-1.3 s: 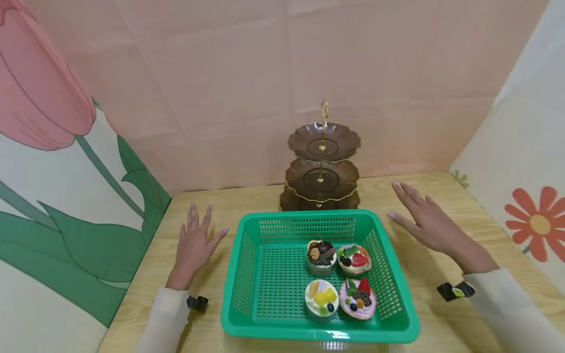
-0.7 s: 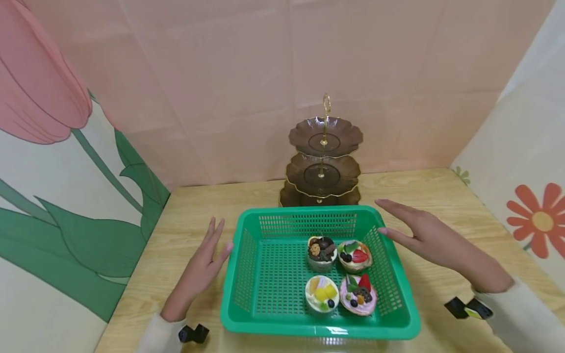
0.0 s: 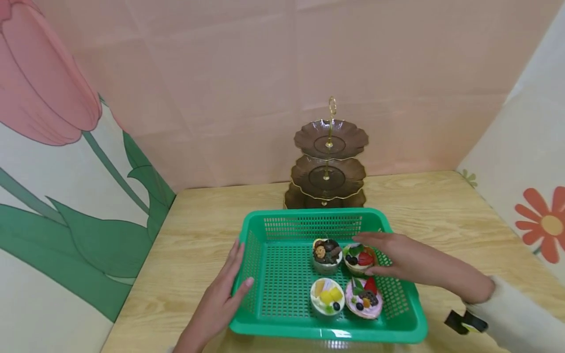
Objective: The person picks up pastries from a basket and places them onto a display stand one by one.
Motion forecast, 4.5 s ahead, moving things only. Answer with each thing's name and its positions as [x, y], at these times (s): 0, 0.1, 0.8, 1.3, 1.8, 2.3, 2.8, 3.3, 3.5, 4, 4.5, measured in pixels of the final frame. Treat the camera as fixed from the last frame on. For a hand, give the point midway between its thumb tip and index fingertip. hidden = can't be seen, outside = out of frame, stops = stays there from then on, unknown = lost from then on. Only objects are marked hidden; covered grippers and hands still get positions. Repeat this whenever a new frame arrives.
white cream cupcake with strawberry and green leaf: [358, 259] [358, 259] [357, 260] [358, 260] [356, 261] [356, 257] [359, 249] [358, 240] [357, 231] [349, 200] [343, 167]
right hand: [369, 257] [368, 259] [370, 262] [370, 259] [366, 260] [366, 258] [368, 249] [367, 238] [366, 231] [360, 200] [355, 166]

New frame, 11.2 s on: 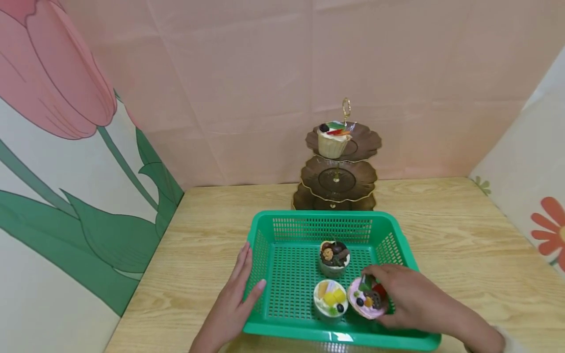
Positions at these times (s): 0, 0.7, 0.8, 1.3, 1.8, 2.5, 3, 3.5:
pink frosted cupcake with fruit: [367, 297] [374, 261] [374, 257] [380, 238] [384, 216] [399, 161] [393, 139] [386, 129]
right hand: [377, 297] [384, 264] [386, 259] [392, 238] [395, 216] [412, 165] [404, 140] [394, 129]

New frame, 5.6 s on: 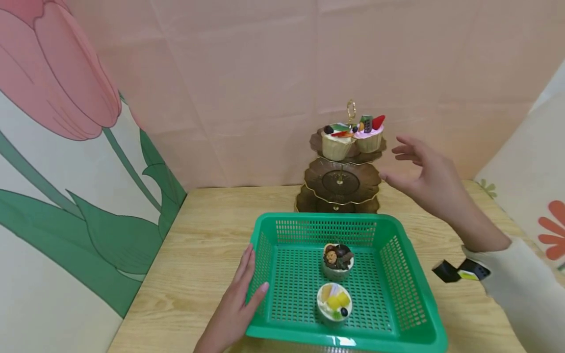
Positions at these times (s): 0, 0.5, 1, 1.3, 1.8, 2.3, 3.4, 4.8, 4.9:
small cake with yellow fruit topping: [335, 303] [335, 303] [335, 303] [335, 303] [335, 303] [335, 303] [335, 306] [354, 273] [357, 263]
right hand: [399, 157] [384, 210] [365, 256] [361, 273] [357, 294] [351, 303] [348, 309] [368, 277] [371, 268]

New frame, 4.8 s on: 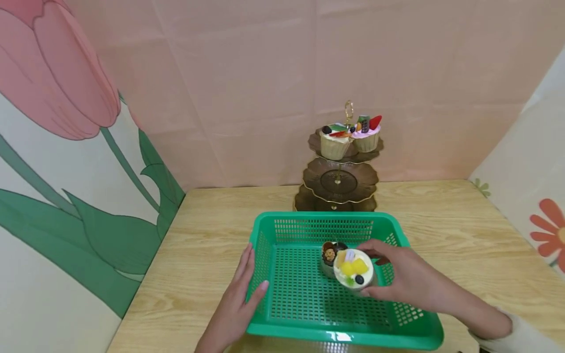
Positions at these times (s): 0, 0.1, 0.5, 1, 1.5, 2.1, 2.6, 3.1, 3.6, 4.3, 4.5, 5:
small cake with yellow fruit topping: [353, 270] [355, 259] [352, 234] [351, 205] [346, 187] [337, 182] [332, 179] stops
right hand: [366, 273] [369, 264] [367, 236] [367, 206] [360, 188] [351, 181] [345, 180] [346, 179] [344, 181] [354, 183] [362, 192] [358, 225]

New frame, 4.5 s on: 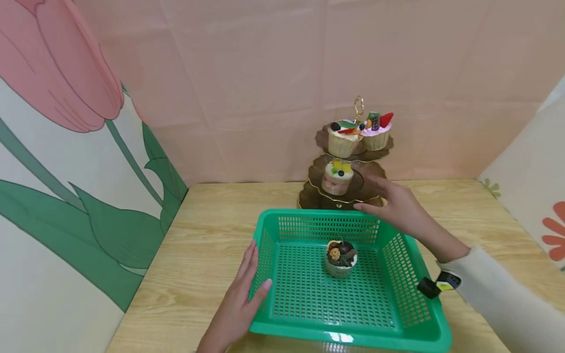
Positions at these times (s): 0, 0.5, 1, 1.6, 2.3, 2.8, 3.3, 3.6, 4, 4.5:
chocolate-topped small cake with cookie: [341, 258] [341, 258] [341, 258] [341, 258] [341, 258] [341, 265] [343, 266] [344, 269] [349, 271] [356, 262]
right hand: [370, 191] [366, 225] [360, 245] [368, 263] [359, 261] [355, 267] [354, 268] [356, 269] [362, 270] [369, 260]

